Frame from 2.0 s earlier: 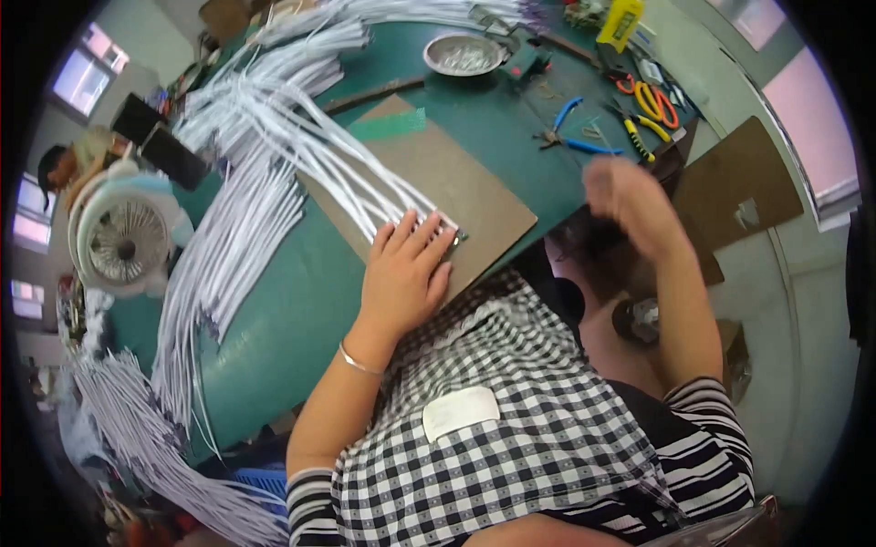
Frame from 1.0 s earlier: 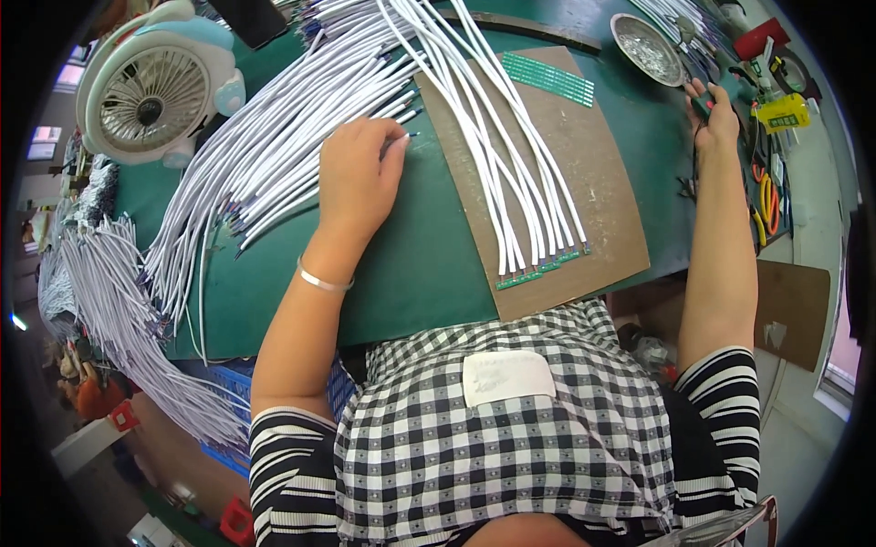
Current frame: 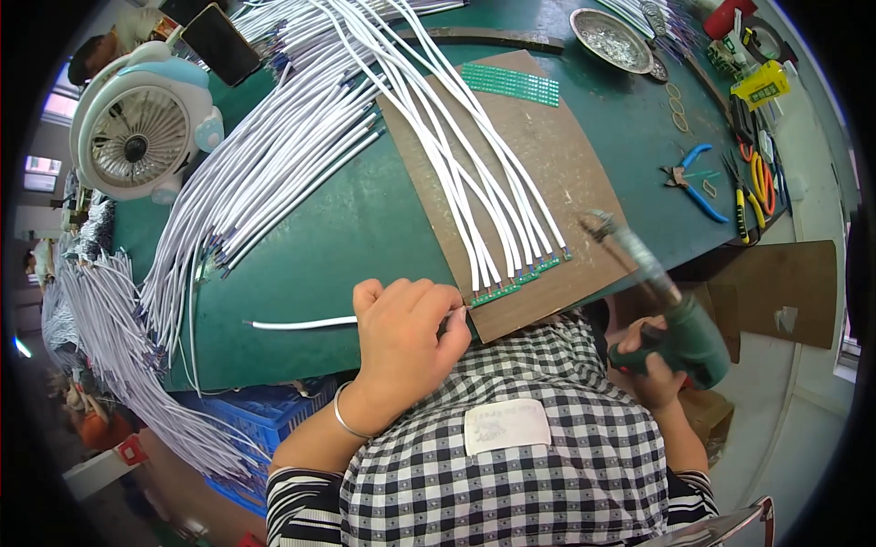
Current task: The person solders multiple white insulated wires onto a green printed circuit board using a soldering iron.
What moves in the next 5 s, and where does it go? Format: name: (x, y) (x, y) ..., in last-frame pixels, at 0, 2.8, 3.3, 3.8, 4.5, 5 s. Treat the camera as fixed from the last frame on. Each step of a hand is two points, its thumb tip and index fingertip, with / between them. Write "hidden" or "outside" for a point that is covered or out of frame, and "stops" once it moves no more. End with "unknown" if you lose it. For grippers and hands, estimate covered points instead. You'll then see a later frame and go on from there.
green soldering gun: (679, 323) (600, 360) (599, 359) (614, 355) (574, 286) (616, 259)
white insulated wire: (350, 321) (359, 304) (358, 304) (358, 302) (358, 302) (346, 274)
left hand: (451, 312)/(451, 312) (466, 308)/(453, 311) (467, 307)/(453, 310) (466, 307)/(453, 310) (460, 315)/(457, 307) (443, 302)/(450, 291)
right hand: (645, 359)/(645, 327) (584, 369)/(594, 347) (581, 369)/(592, 346) (592, 364)/(606, 341) (559, 348)/(562, 223) (597, 307)/(582, 222)

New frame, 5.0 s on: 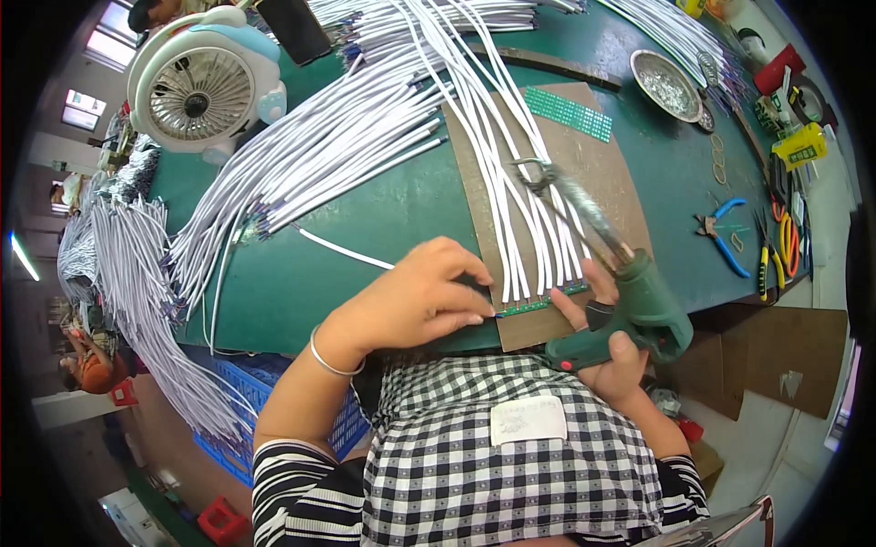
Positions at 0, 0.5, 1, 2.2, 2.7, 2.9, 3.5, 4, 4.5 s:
green soldering gun: (639, 294) (682, 314) (656, 362) (609, 390) (604, 390) (615, 390) (612, 392) (607, 389) (602, 390)
white insulated wire: hidden (340, 190) (381, 314) (383, 311) (384, 307) (374, 308) (387, 303) stops
left hand: (473, 307)/(481, 299) (434, 161)/(431, 155) (476, 311)/(506, 299) (484, 321)/(492, 314) (480, 317)/(495, 312) (474, 312)/(485, 306) (482, 321)/(495, 313) stops
right hand: (615, 336)/(614, 255) (658, 349)/(654, 297) (635, 398)/(626, 344) (589, 399)/(593, 384) (587, 405)/(595, 382) (588, 401)/(593, 383) (587, 400)/(594, 386) (584, 400)/(593, 382) (580, 397)/(593, 382)

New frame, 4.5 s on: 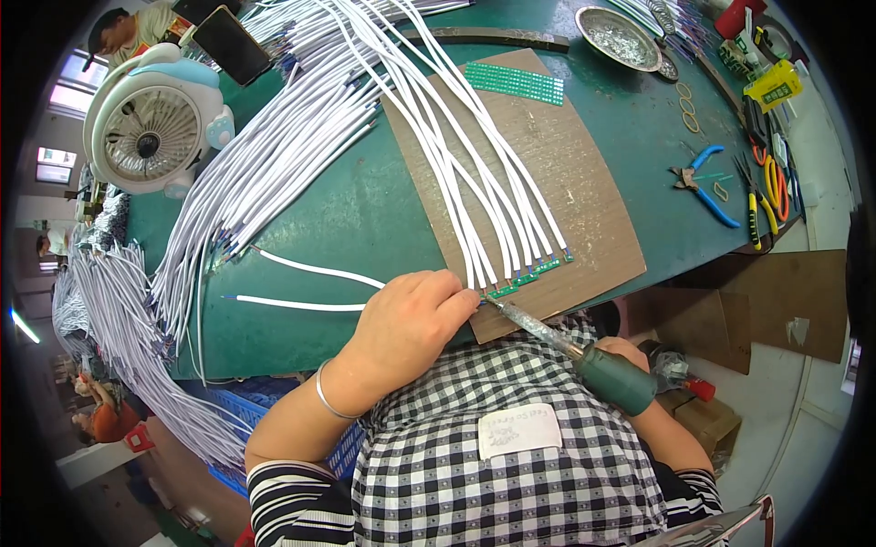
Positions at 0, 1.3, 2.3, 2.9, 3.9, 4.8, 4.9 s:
green soldering gun: (600, 366) (630, 350) (601, 366) (621, 353) (603, 364) (632, 348) (637, 341)
right hand: (577, 377)/(588, 359) (602, 356)/(602, 352) (578, 376)/(585, 361) (591, 365)/(595, 356) (578, 377)/(585, 362) (601, 357)/(601, 347) (606, 352)/(603, 341)

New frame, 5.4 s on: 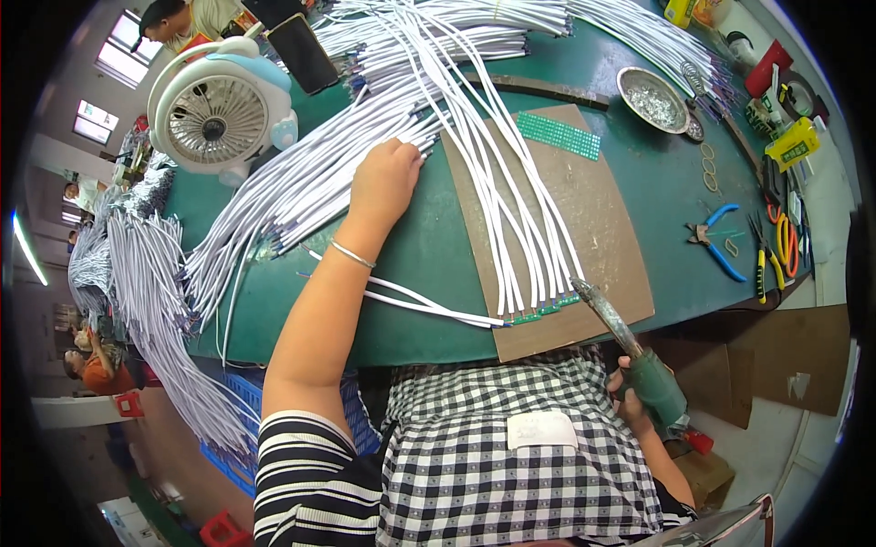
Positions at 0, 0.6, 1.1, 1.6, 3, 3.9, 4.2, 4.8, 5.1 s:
green soldering gun: (649, 373) (690, 269) (698, 219) (689, 215) (688, 235) (690, 223) (692, 222) (682, 228) (683, 224)
white insulated wire: (342, 208) (386, 264) (397, 260) (378, 253) (383, 235) (386, 227) (381, 228) stops
left hand: (419, 162)/(412, 160) (484, 263)/(495, 242) (513, 284)/(508, 270) (487, 257)/(475, 253) (484, 218)/(468, 217) (488, 211)/(472, 209) stops
right hand: (623, 390)/(621, 364) (691, 264)/(677, 240) (649, 276)/(664, 248) (675, 249)/(667, 226) (685, 229)/(670, 212) (684, 226)/(667, 211) (681, 220)/(668, 207) stops

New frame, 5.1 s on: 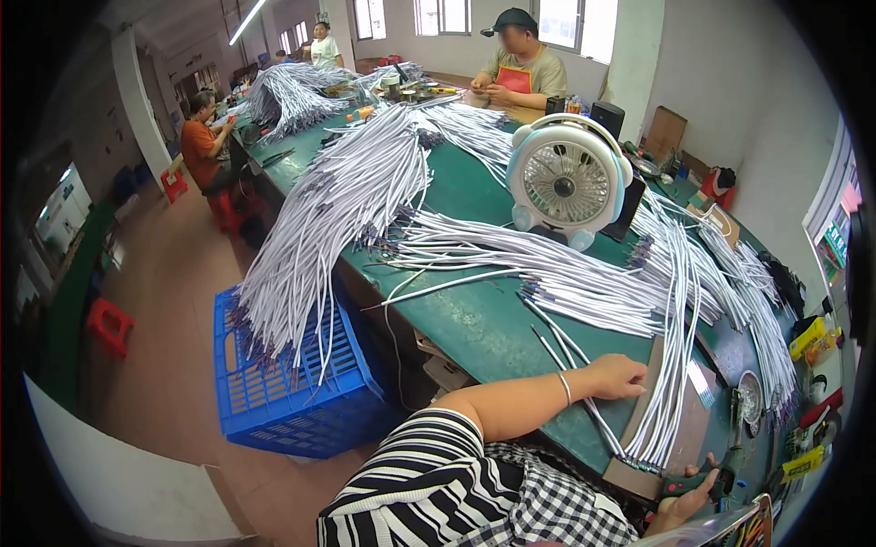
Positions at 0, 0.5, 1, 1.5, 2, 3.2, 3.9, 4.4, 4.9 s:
green soldering gun: (712, 476) (712, 477) (711, 481) (712, 481) (732, 489) (755, 439) stops
white insulated wire: (576, 349) (576, 350) (572, 354) (573, 347) (648, 331) hidden (668, 345) stops
green circuit board panel: (701, 384) (701, 384) (701, 384) (701, 384) (697, 385) (696, 420) (698, 423) (704, 420) (706, 419)
left hand: (640, 393)/(630, 385) (639, 384)/(627, 379) (637, 393)/(624, 386) (616, 392)/(607, 384) (682, 377)/(689, 358) (686, 406)/(686, 406) (679, 412)/(698, 402) stops
right hand: (713, 470)/(712, 460) (715, 470)/(715, 460) (713, 474)/(712, 464) (706, 479)/(707, 470) (727, 498)/(729, 477) (684, 462)/(694, 448) (648, 483)/(672, 457) (658, 477)/(679, 458) (657, 478)/(681, 456)

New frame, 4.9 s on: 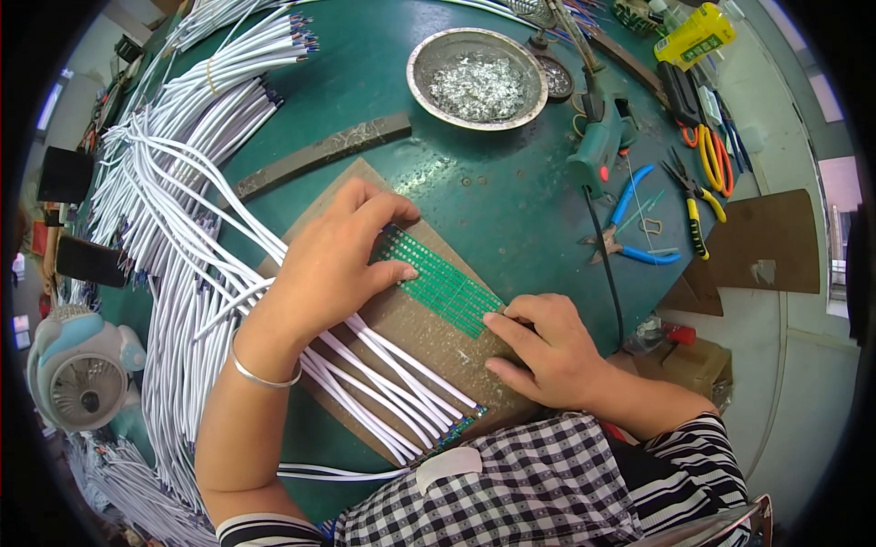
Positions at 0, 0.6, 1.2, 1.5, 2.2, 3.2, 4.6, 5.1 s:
green soldering gun: (600, 137) (600, 137) hidden hidden hidden (707, 87) (659, 341) (651, 309)
white insulated wire: (257, 289) (260, 280) (254, 270) (266, 357) (288, 471) (281, 510) (310, 428) (315, 416)
green circuit board panel: (441, 283) (441, 278) (427, 325) stops
left hand: (405, 270)/(408, 215) (407, 266)/(412, 211) (426, 241)/(438, 230) (393, 368)/(390, 359) (338, 428)/(326, 425) (342, 473)/(332, 470) (440, 421)/(440, 396) (446, 418)/(436, 400)
right hand: (498, 365)/(490, 320) (501, 356)/(501, 306) (530, 292)/(522, 260) (542, 274)/(536, 249) (634, 148)/(630, 120) (709, 93)/(695, 69) (594, 397)/(592, 387) (594, 379)/(592, 367)

